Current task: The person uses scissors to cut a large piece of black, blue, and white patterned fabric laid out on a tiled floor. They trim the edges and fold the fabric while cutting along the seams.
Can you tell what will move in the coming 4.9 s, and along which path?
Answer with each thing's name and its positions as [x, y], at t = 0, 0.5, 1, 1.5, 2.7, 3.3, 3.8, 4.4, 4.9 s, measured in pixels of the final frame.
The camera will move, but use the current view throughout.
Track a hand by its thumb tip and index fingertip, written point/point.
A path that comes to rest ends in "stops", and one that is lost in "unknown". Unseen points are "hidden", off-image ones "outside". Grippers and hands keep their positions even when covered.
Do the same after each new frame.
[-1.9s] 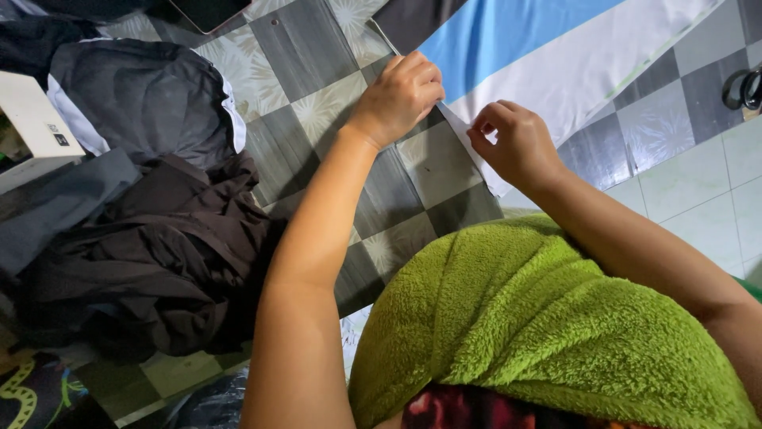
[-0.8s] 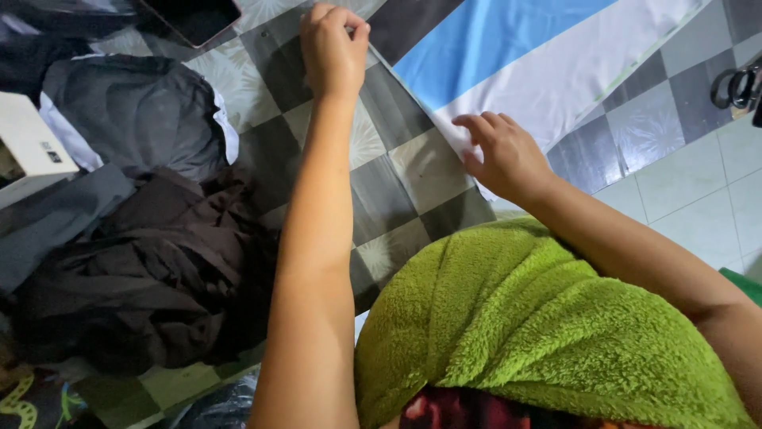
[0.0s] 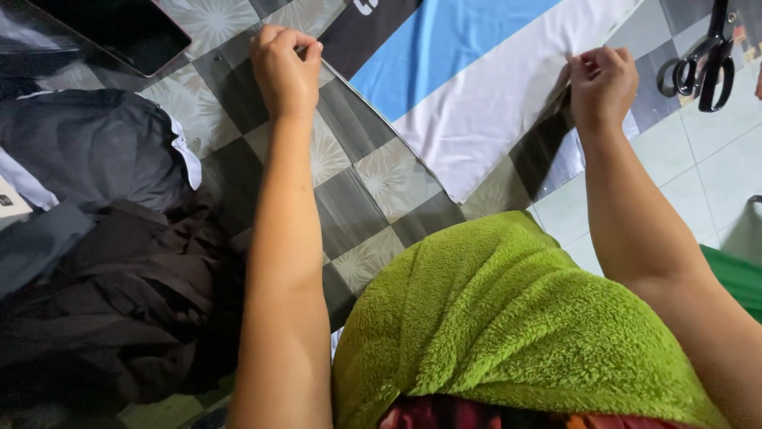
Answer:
black, blue and white printed fabric piece: [479, 42] [481, 38] [496, 12] [490, 3] outside outside outside outside outside
right hand: [573, 56]/[579, 63] [604, 42]/[601, 39] outside outside outside outside outside [586, 16]/outside [517, 134]/[517, 68]

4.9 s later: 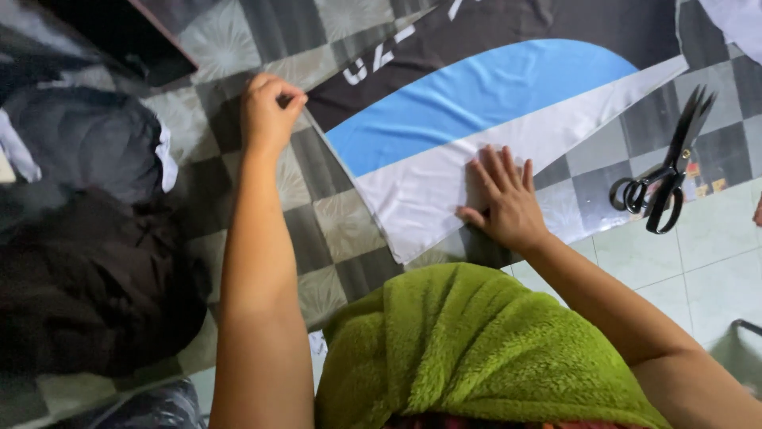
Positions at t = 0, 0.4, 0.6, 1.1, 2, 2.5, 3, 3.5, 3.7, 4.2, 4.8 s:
black, blue and white printed fabric piece: [495, 83] [456, 104] [429, 114] [391, 120] [356, 121] [358, 121] [359, 119] [364, 118] stops
left hand: [303, 97]/[298, 99] [302, 98]/[295, 98] [300, 100]/[292, 103] [301, 100]/[292, 105] [290, 98]/[285, 107] [293, 97]/[287, 106] [294, 95]/[289, 106] [297, 94]/[290, 102] [296, 99]/[283, 110] [297, 95]/[287, 105] [300, 90]/[290, 103]
right hand: [459, 213]/[473, 156] [400, 252]/[394, 211] [362, 225]/[371, 209] [358, 211]/[369, 212] [356, 204]/[357, 207] [352, 205]/[358, 207] [350, 206]/[356, 208] [355, 202]/[357, 211] [355, 201]/[358, 206] [370, 192]/[374, 197] [354, 200]/[357, 205]

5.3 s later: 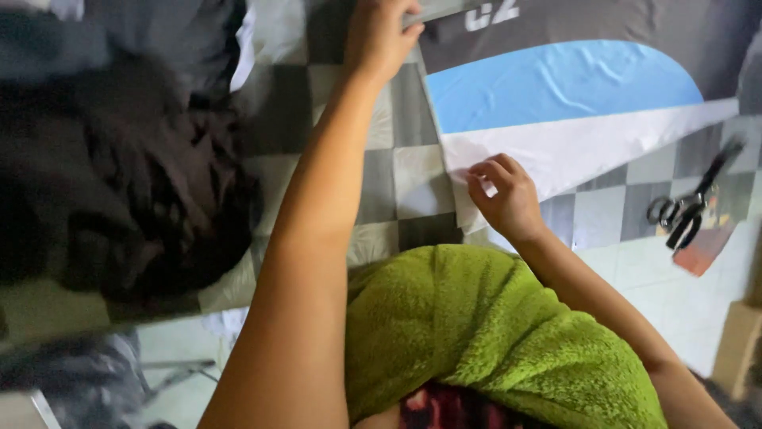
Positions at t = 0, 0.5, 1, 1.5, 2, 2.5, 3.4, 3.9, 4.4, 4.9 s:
black, blue and white printed fabric piece: [571, 69] [669, 86] [707, 88] [690, 121] [675, 133] [666, 118] [636, 116] [633, 102] [635, 96] [622, 93]
large black scissors: [697, 200] [697, 200] [697, 200] [697, 200] [726, 201] outside [744, 161] stops
left hand: [419, 27]/[417, 14] [516, 142]/[543, 97] [545, 196]/[541, 154] [521, 214]/[513, 178] [640, 218]/[663, 181] [705, 172]/[709, 162] [714, 155]/[719, 155] [716, 154]/[726, 151] [728, 152]/[740, 151] [736, 152]/[744, 153]
right hand: [472, 177]/[471, 173] [657, 203]/[662, 195] [744, 130]/[752, 110] [731, 159]/[744, 134] [723, 255]/[736, 218] [760, 199]/outside [727, 78]/[725, 74] outside outside outside

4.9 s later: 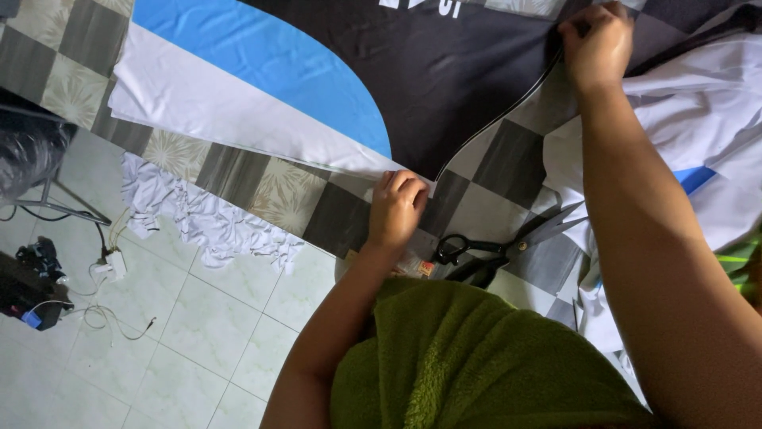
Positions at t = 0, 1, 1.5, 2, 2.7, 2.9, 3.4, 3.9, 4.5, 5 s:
black, blue and white printed fabric piece: [321, 57] [315, 69] [315, 69] [315, 69] [315, 69] [315, 69] [315, 69] [315, 69] [335, 84] [335, 86]
large black scissors: [505, 251] [520, 241] [431, 256] [395, 260] [443, 236] [442, 228] [458, 223] [494, 216] [519, 229] [478, 209]
left hand: [422, 187]/[423, 190] [494, 282]/[504, 238] [425, 294]/[417, 270] [365, 295]/[382, 282] [461, 253]/[450, 229] [461, 244]/[451, 220] [463, 236]/[497, 223] [475, 232]/[472, 209] [421, 193]/[417, 200] [421, 195]/[421, 195]
right hand: [565, 26]/[569, 22] [533, 207]/[526, 199] [506, 248]/[501, 241] [530, 284]/[527, 269] [450, 276]/[453, 260] [472, 277]/[472, 250] [500, 278]/[472, 254] [490, 285]/[487, 278] [547, 265]/[530, 258] [496, 239]/[508, 243]

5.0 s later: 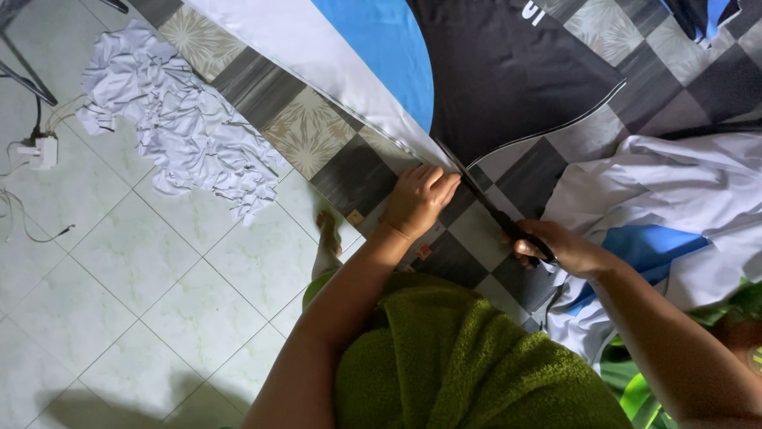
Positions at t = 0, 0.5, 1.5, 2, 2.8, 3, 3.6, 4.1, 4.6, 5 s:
black, blue and white printed fabric piece: [400, 42] [402, 44] [404, 46] [404, 46] [399, 44] [397, 43] [394, 38] [392, 32] [391, 27] [386, 21]
large black scissors: [495, 212] [495, 214] [482, 201] [466, 178] [450, 160] [444, 159] [434, 140] [421, 122] [407, 112] [400, 105]
left hand: [454, 178]/[455, 178] [456, 178]/[454, 177] [455, 178]/[453, 177] [455, 181]/[452, 177] [450, 187]/[448, 182] [445, 188]/[442, 183] [441, 191]/[436, 188] [434, 192]/[434, 189] [437, 199]/[436, 194] [437, 200]/[436, 197]
right hand: [513, 242]/[518, 251] [511, 242]/[526, 250] [497, 229]/[508, 239] [480, 201]/[489, 221] [461, 185]/[472, 202] [460, 192]/[473, 202] [446, 169]/[460, 180] [430, 136]/[442, 158] [413, 128]/[432, 150] [407, 132]/[430, 146]

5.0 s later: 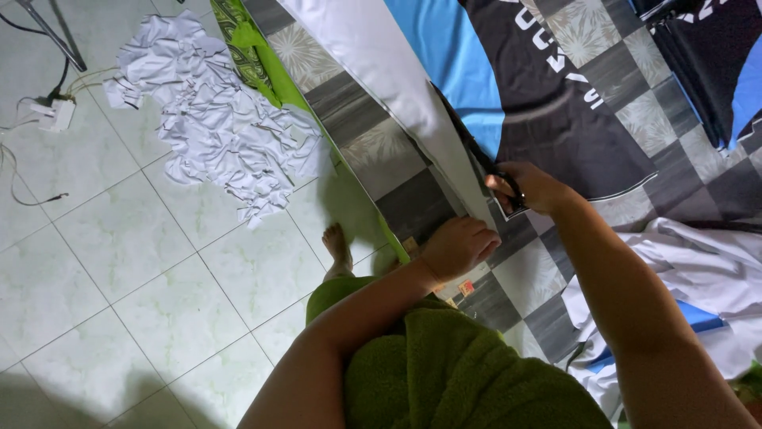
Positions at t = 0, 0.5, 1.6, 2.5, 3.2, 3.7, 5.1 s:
black, blue and white printed fabric piece: [476, 79] [470, 68] [460, 59] [461, 72] [454, 66] [459, 70] [460, 72]
large black scissors: [479, 153] [467, 129] [438, 94] [426, 81] [410, 61] [394, 32] outside
left hand: [499, 243]/[496, 240] [490, 242]/[484, 244] [479, 256]/[479, 253] [478, 257]/[476, 256] [467, 244]/[456, 244] [469, 249]/[456, 247] [475, 248]/[463, 246]
right hand: [482, 177]/[497, 193] [467, 150]/[482, 167] [439, 118]/[450, 133] [431, 112]/[445, 120] [419, 94]/[424, 101] [401, 49]/[406, 76] [383, 22]/[399, 30]

